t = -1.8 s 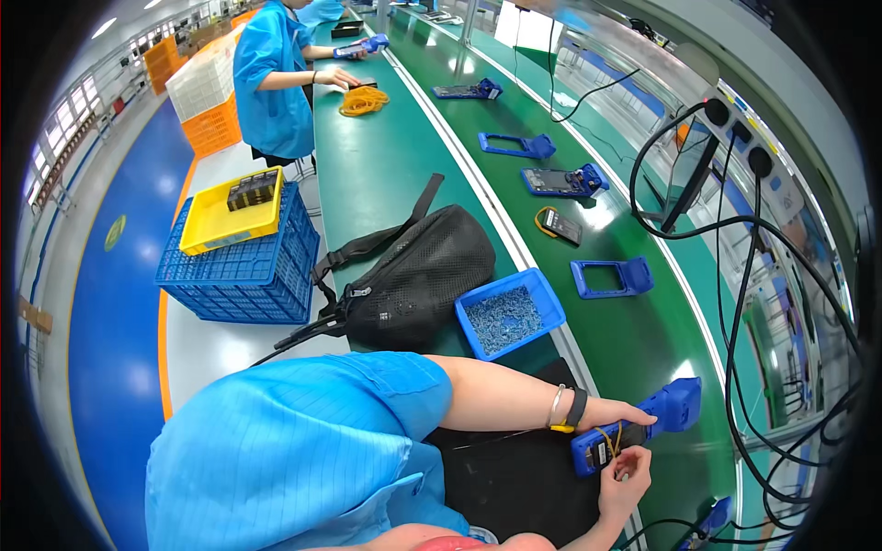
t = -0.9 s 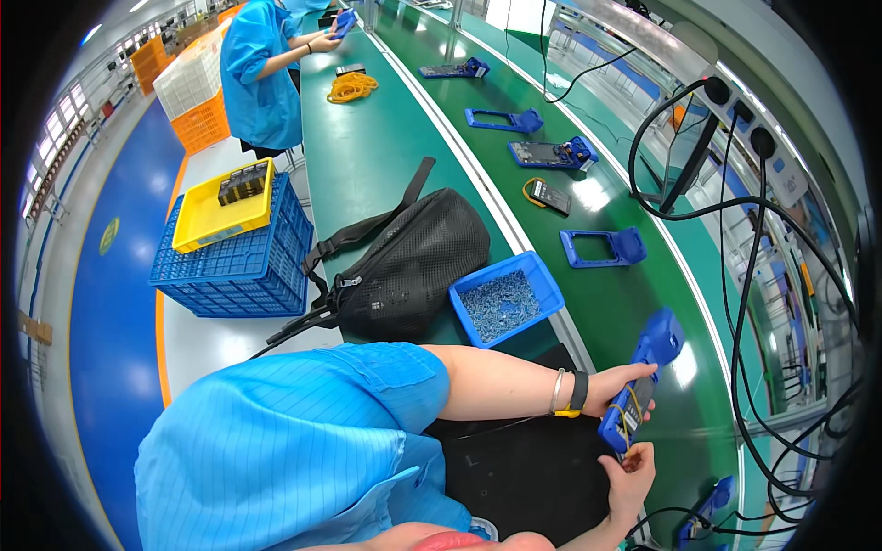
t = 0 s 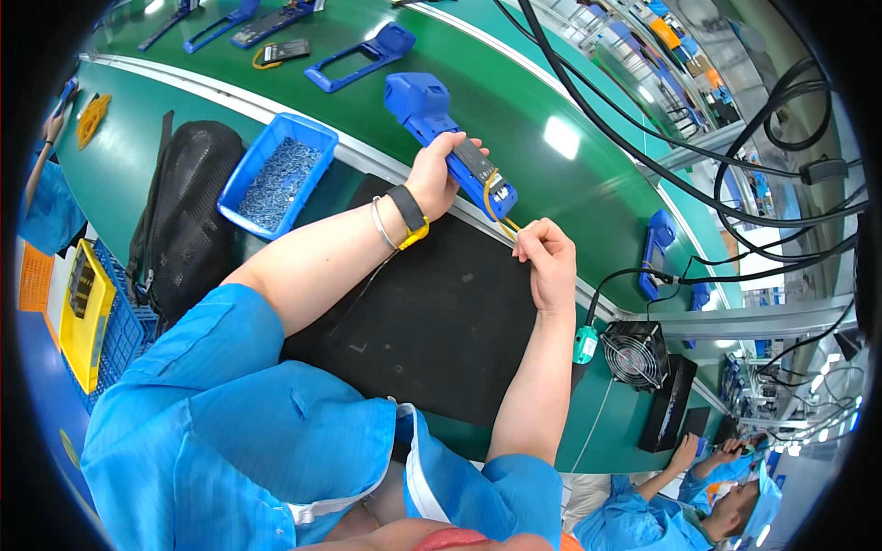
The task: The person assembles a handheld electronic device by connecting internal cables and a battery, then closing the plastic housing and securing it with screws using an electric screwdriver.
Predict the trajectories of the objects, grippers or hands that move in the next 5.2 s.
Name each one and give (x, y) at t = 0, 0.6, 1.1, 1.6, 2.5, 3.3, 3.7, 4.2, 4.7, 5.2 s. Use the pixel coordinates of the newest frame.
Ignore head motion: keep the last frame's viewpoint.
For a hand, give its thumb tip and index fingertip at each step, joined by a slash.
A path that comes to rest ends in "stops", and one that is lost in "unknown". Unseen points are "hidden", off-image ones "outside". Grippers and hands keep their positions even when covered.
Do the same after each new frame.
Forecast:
blue handheld device body: (449, 146) (479, 163) (485, 164) (486, 187) (485, 193) (485, 179) (480, 161) (531, 200) (531, 207) (531, 211)
blue plastic back cover: (446, 141) (478, 156) (484, 156) (492, 180) (490, 186) (488, 173) (481, 157) (528, 198) (527, 205) (527, 207)
black flat battery: (474, 164) (503, 189) (512, 196) (501, 218) (498, 223) (572, 209) (575, 199) stops
yellow rubber band: (498, 207) (586, 217) (566, 218) (556, 214) stops
left hand: (459, 133)/(471, 140) (479, 149)/(503, 157) (494, 154)/(515, 157) (491, 146)/(512, 181) (492, 146)/(510, 184) (486, 138)/(509, 166) (477, 126)/(511, 144) (483, 133)/(504, 149) (498, 153)/(504, 163) (500, 152)/(507, 165)
right hand: (522, 231)/(525, 244) (581, 221)/(586, 218) (553, 234)/(578, 220) (476, 248)/(502, 197) (466, 248)/(492, 199) (553, 229)/(574, 212) (530, 209)/(507, 207) (604, 229)/(591, 226) (609, 233)/(594, 227) (616, 237)/(599, 229)

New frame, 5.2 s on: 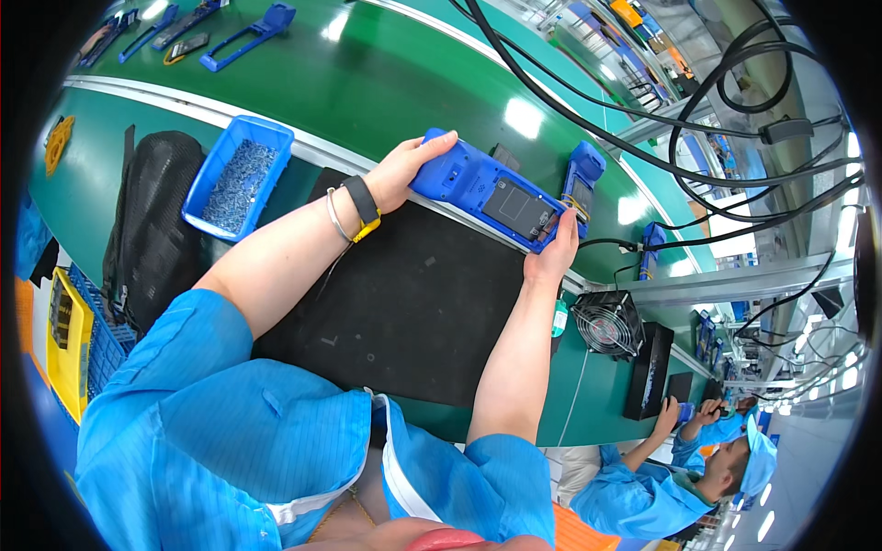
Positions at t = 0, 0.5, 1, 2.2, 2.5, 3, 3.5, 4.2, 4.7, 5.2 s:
blue handheld device body: (491, 193) (487, 198) (490, 160) (444, 150) (427, 141) (415, 66) (351, 54) stops
blue plastic back cover: (485, 189) (482, 194) (491, 154) (518, 140) (495, 125) stops
blue handheld device body: (580, 186) (580, 186) (580, 186) (580, 186) (580, 186) (580, 186) (580, 186) (540, 137) (398, 140) (559, 221)
blue plastic back cover: (582, 180) (582, 180) (582, 180) (582, 180) (582, 180) (582, 180) (582, 180) (542, 134) (404, 132) (562, 216)
black flat battery: (580, 196) (580, 196) (580, 196) (580, 196) (580, 196) (580, 196) (580, 196) (543, 155) (413, 166) (554, 227)
yellow rubber band: (577, 208) (577, 208) (577, 208) (577, 208) (577, 208) (577, 208) (577, 208) (538, 168) (415, 186) (481, 229)
left hand: (455, 137)/(464, 150) (449, 133)/(465, 153) (445, 138)/(481, 146) (416, 107)/(462, 141) (402, 103)/(453, 139) (406, 135)/(421, 135) (421, 144)/(425, 132) (450, 151)/(454, 144) (431, 116)/(473, 155) (440, 138)/(469, 172)
right hand: (578, 213)/(561, 206) (583, 217)/(562, 204) (545, 202)/(525, 193) (497, 163)/(539, 173) (485, 189)/(466, 193) (434, 94)/(420, 100) (406, 92)/(413, 84) (528, 173)/(555, 179) (452, 207)/(476, 185) (411, 216)/(426, 212)

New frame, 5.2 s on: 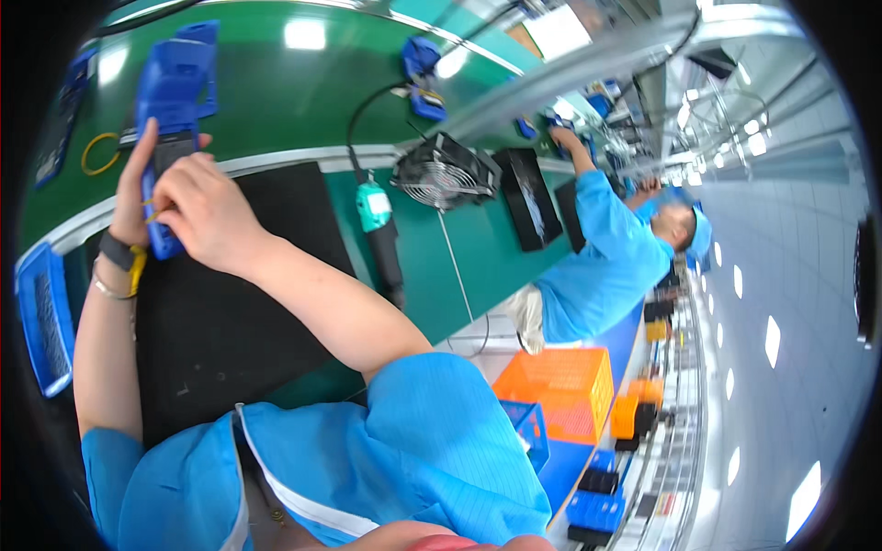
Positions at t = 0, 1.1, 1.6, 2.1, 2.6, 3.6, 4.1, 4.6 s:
blue handheld device body: (170, 145) (173, 131) (139, 139) (189, 135) (192, 147) (171, 164) (129, 158) (168, 126)
blue plastic back cover: (171, 135) (172, 123) (136, 133) (186, 125) (190, 137) (172, 155) (130, 150) (164, 119)
black flat battery: (174, 156) (152, 151) (132, 146) (163, 154) (167, 167) (225, 131) (312, 85) (252, 95)
yellow rubber band: (153, 211) (191, 165) (210, 235) (320, 110) (305, 106) (250, 104) stops
left hand: (155, 125)/(200, 131) (134, 116)/(176, 120) (110, 124)/(146, 115) (148, 117)/(195, 110) (152, 121)/(198, 123) (164, 123)/(210, 140) (154, 113)/(203, 123) (137, 116)/(190, 96)
right hand: (165, 221)/(171, 207) (166, 235)/(172, 228) (178, 238)/(212, 239) (284, 106)/(295, 106) (272, 122)/(291, 104) (238, 129)/(244, 113) (311, 105)/(318, 80) (204, 148)/(197, 159)

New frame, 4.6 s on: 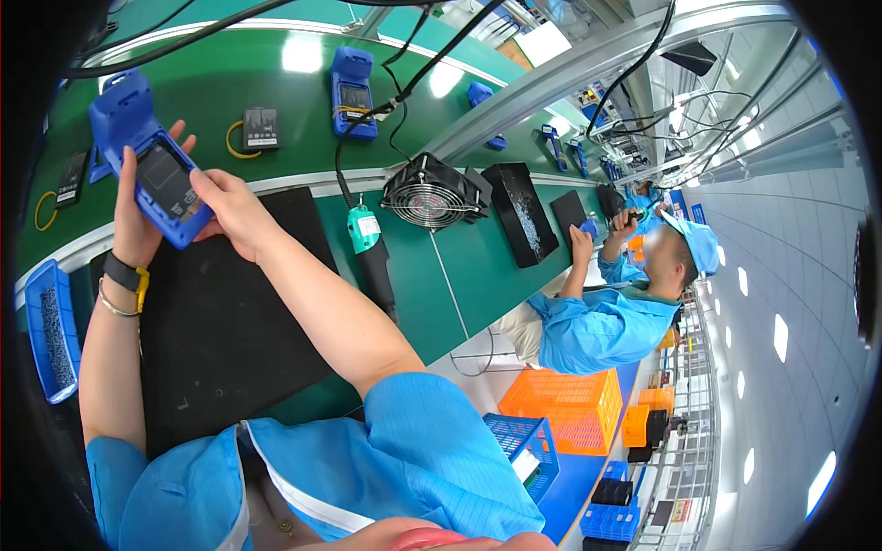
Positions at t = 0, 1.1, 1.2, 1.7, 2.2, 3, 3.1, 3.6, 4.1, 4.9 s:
blue handheld device body: (152, 161) (231, 173) (231, 173) (212, 173) (194, 181) (115, 171) (115, 171) (119, 174) (114, 173) (64, 159)
blue plastic back cover: (147, 154) (224, 172) (224, 172) (209, 172) (195, 178) (123, 156) (123, 153) (208, 99) (126, 117) (126, 117)
blue handheld device body: (351, 91) (351, 91) (351, 91) (351, 91) (351, 91) (351, 91) (351, 91) (351, 91) (351, 91) (280, 89)
blue plastic back cover: (351, 85) (351, 85) (351, 85) (351, 85) (351, 85) (351, 85) (351, 85) (351, 85) (351, 85) (280, 82)
left hand: (128, 146)/(178, 126) (154, 152)/(175, 156) (157, 151)/(177, 155) (158, 143)/(182, 146) (156, 141)/(189, 140) (118, 143)/(178, 118) (120, 143)/(177, 118) (115, 147)/(156, 141) (117, 147)/(159, 134) (119, 167)/(106, 162)
right hand: (193, 176)/(188, 187) (291, 133)/(290, 134) (292, 131)/(291, 132) (323, 122)/(311, 123) (329, 118)/(309, 121) (176, 235)/(213, 143) (177, 232)/(212, 141) (232, 133)/(258, 110) (196, 162)/(198, 170) (219, 112)/(235, 88)

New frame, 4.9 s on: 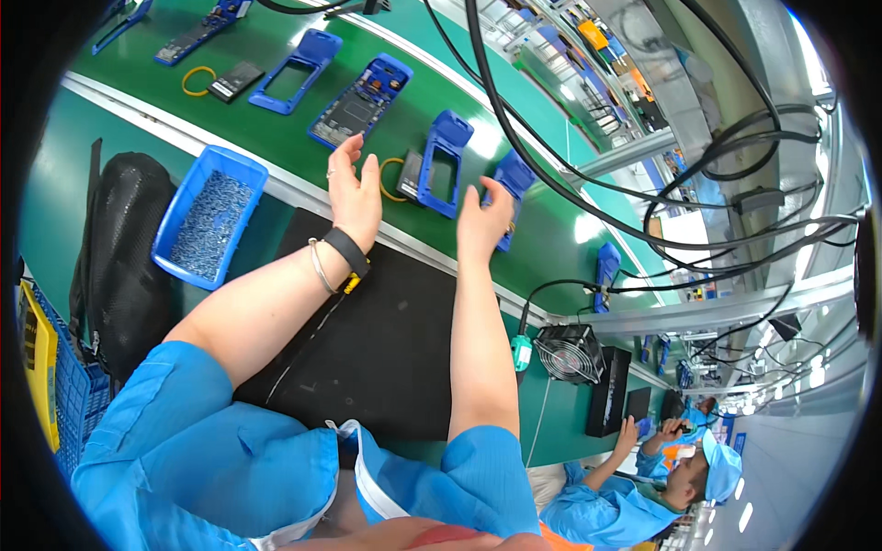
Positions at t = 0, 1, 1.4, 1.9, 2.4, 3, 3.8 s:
blue handheld device body: (506, 196) (402, 176) (427, 192) (392, 184) (376, 176) (345, 137) (373, 169)
blue plastic back cover: (509, 190) (405, 167) (431, 183) (398, 178) (381, 169) (345, 128) (376, 161)
black flat battery: hidden (395, 198) (421, 214) (376, 204) (361, 192) (346, 146) (363, 183)
yellow rubber band: hidden (388, 215) (407, 233) (364, 227) (369, 229) (408, 221) (437, 211)
left hand: (372, 159)/(360, 140) (413, 163)/(455, 206) (423, 174)/(456, 209) (411, 183)/(432, 211) (423, 177)/(450, 213) (373, 137)/(413, 157) (419, 170)/(454, 207)
right hand: (469, 188)/(489, 179) (388, 258)/(438, 222) (435, 260)/(445, 261) (416, 256)/(419, 254) (422, 284)/(427, 278) (380, 281)/(407, 290) (447, 234)/(454, 221)

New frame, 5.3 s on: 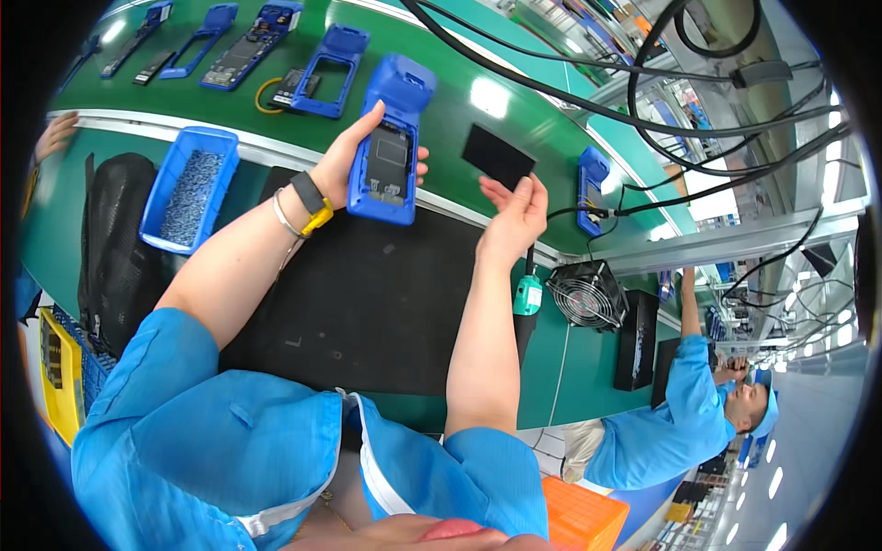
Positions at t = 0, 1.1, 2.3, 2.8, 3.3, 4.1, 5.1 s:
blue handheld device body: (390, 142) (452, 146) (452, 144) (392, 113) (399, 122) (386, 116) (368, 121)
blue plastic back cover: (391, 135) (448, 141) (451, 138) (396, 106) (420, 110) (412, 115) (493, 133)
left hand: (384, 106)/(423, 147) (364, 88)/(416, 96) (360, 102)/(432, 109) (369, 86)/(414, 105) (378, 93)/(418, 111) (355, 89)/(396, 102) (346, 89)/(400, 114)
right hand: (527, 178)/(518, 169) (526, 179)/(512, 175) (519, 183)/(499, 179) (390, 191)/(442, 154) (418, 192)/(436, 158) (379, 206)/(419, 144) (408, 153)/(407, 158)

